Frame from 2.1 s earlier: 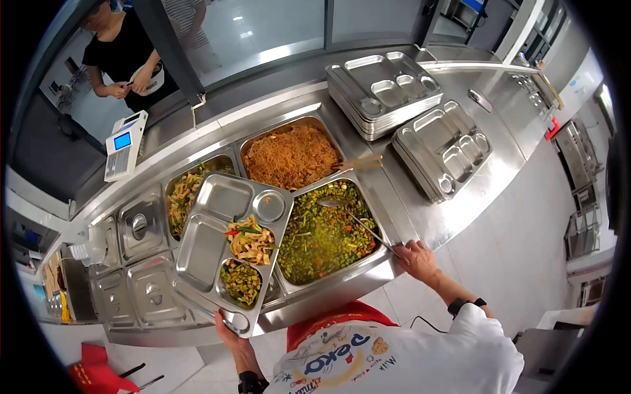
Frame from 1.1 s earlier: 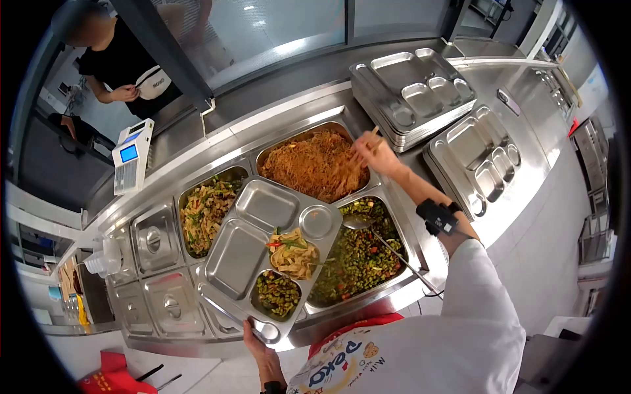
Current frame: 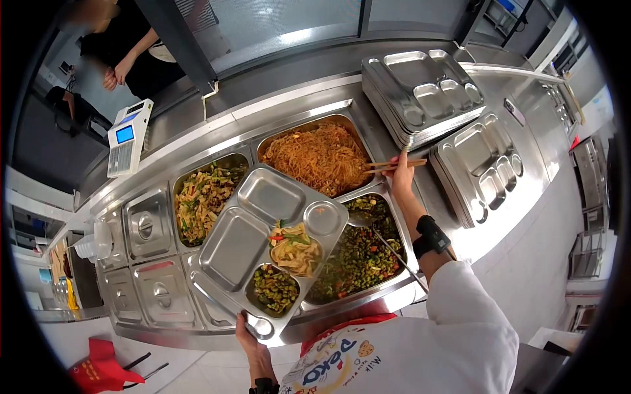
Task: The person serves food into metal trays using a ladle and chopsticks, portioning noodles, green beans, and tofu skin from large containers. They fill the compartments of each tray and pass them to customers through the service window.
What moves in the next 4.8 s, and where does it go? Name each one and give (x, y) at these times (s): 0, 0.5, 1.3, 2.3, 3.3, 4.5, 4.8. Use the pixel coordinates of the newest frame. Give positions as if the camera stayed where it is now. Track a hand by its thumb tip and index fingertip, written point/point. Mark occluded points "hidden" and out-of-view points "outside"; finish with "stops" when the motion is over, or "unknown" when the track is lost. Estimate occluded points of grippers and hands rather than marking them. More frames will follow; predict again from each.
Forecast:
steel compartment tray: (268, 249) (267, 251) (269, 255) (267, 258) (264, 260) (256, 262) (252, 262)
pair of long wooden chopsticks: (392, 165) (379, 166) (374, 140) (268, 275) (359, 168) (282, 335) (288, 255)
left hand: (238, 314)/(246, 307) (237, 316)/(245, 307) (239, 318)/(245, 310) (238, 313)/(245, 306) (237, 320)/(242, 313) (226, 321)/(232, 313) (224, 322)/(229, 314)
right hand: (402, 149)/(393, 160) (389, 150)/(381, 162) (402, 122)/(394, 130) (313, 174)/(314, 184) (386, 141)/(377, 149) (365, 153)/(358, 163) (352, 179)/(341, 184)

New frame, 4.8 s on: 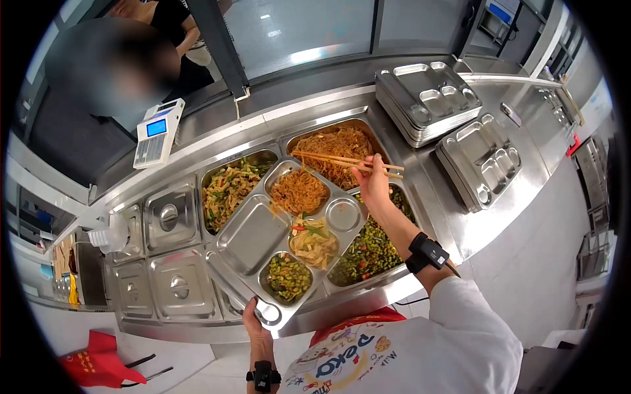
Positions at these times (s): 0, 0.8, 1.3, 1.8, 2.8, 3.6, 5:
steel compartment tray: (284, 239) (273, 234) (170, 194) (157, 170) hidden hidden hidden
steel compartment tray: (480, 158) (480, 158) (480, 158) (480, 158) (480, 158) (480, 158) (487, 203)
pair of long wooden chopsticks: (350, 163) (372, 167) (427, 178) (443, 189) (410, 165) (402, 166) (402, 166)
left hand: (252, 300)/(257, 293) (242, 297)/(248, 290) (153, 253)/(161, 249) (136, 228)/(143, 222) (272, 305)/(279, 317) outside (492, 236)/(486, 236)
right hand: (376, 156)/(367, 161) (374, 154)/(368, 162) (463, 171)/(454, 172) (479, 186)/(467, 186) (417, 154)/(413, 159) (501, 219)/(499, 214) (518, 253)/(523, 247)

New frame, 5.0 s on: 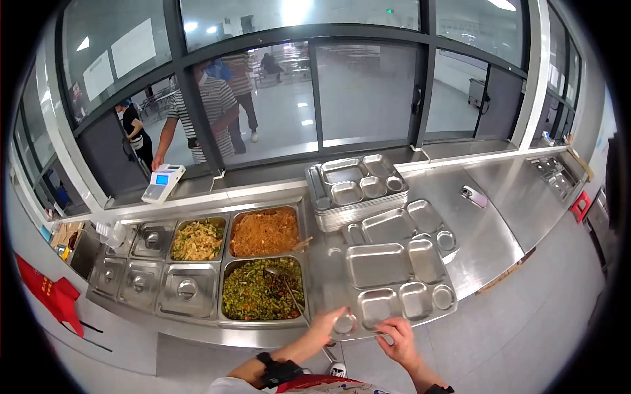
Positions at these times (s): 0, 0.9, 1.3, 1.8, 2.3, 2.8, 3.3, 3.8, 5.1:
steel compartment tray: (394, 288) (227, 366) (232, 368) (215, 358) (196, 293) (219, 267) (212, 275) (180, 298) (161, 281)
long steel ladle: (296, 301) (300, 302) (302, 300) (310, 313) (315, 317) (278, 297) (251, 275) (222, 238) (217, 262)
left hand: (342, 308)/(344, 309) outside outside (185, 393)/(191, 392) (175, 336)/(183, 330) (185, 294)/(195, 294) (167, 295)/(175, 294) (151, 327)/(158, 328) (131, 301)/(136, 301)
right hand: (382, 336)/(383, 328) (312, 338)/(302, 324) (308, 338)/(299, 326) (308, 342)/(309, 331) (320, 340)/(316, 330) (272, 333)/(272, 319) (238, 316)/(239, 301) (215, 242)/(211, 235) (194, 258)/(195, 255)

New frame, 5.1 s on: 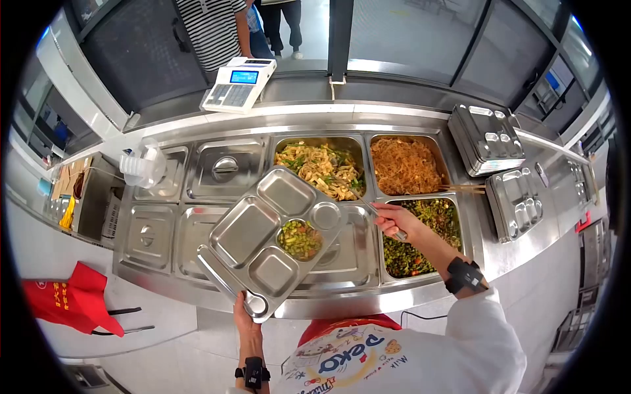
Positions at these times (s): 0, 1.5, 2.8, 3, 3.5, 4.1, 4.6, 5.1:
steel compartment tray: (271, 239) (296, 189) (371, 227) (372, 225) (355, 229) (370, 219) (370, 220) (367, 224)
long steel ladle: (367, 204) (358, 227) (453, 243) stops
pair of long wooden chopsticks: (461, 188) (461, 188) (461, 188) (452, 176) (416, 142) (433, 175) (456, 157) (437, 165)
left hand: (238, 294)/(245, 289) (257, 227)/(271, 220) (338, 289)/(343, 284) (341, 292)/(346, 285) (326, 292)/(330, 286) (336, 273)/(340, 268) (338, 276)/(341, 271) (338, 280)/(341, 275)
right hand: (382, 211)/(375, 205) (400, 291)/(396, 271) (479, 208)/(485, 194) (460, 170)/(458, 172) (431, 136)/(427, 139) (443, 170)/(439, 169) (465, 144)/(458, 143) (448, 151)/(443, 158)

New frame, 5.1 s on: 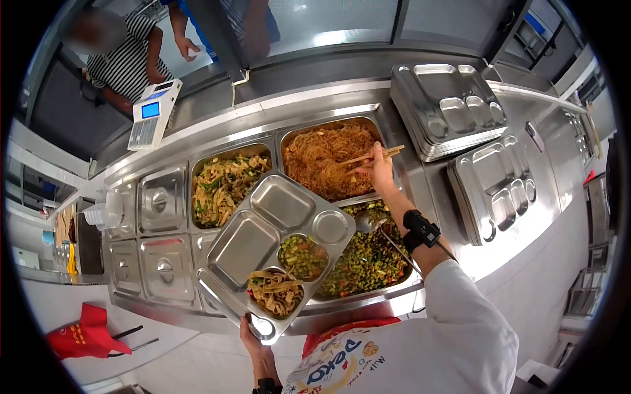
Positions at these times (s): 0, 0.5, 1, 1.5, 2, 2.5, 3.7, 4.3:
pair of long wooden chopsticks: (371, 159) (366, 153) (359, 157) (366, 165) (374, 156) (393, 108) (392, 136) (376, 157)
left hand: (241, 317)/(250, 309) (238, 321)/(247, 314) (237, 321)/(246, 314) (237, 320)/(245, 313) (237, 319)/(245, 312) (240, 309)/(246, 300) (249, 307)/(255, 299) (248, 315)/(254, 307)
right hand: (376, 144)/(370, 155) (367, 141)/(361, 148) (360, 145)/(356, 156) (376, 153)/(368, 162) (390, 149)/(381, 157) (421, 104)/(411, 113) (389, 131)/(381, 143) (382, 149)/(377, 156)

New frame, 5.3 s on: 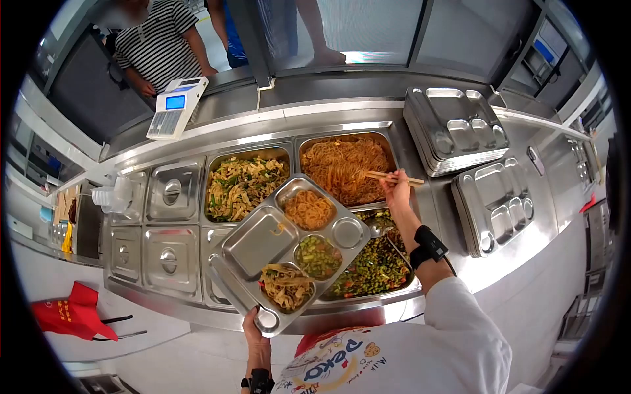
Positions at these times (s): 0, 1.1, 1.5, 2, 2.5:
steel compartment tray: (289, 250) (296, 241) (296, 243) (283, 249) (194, 218)
pair of long wooden chopsticks: (390, 178) (393, 128) (358, 158) (378, 185) (425, 221)
left hand: (254, 309)/(258, 302) (260, 292)/(265, 286) (257, 297)/(261, 292) (244, 307)/(248, 302) (169, 283)/(174, 276)
right hand: (402, 170)/(396, 174) (411, 112)/(403, 120) (350, 146)/(348, 158) (401, 165)/(391, 172) (462, 221)/(454, 224)

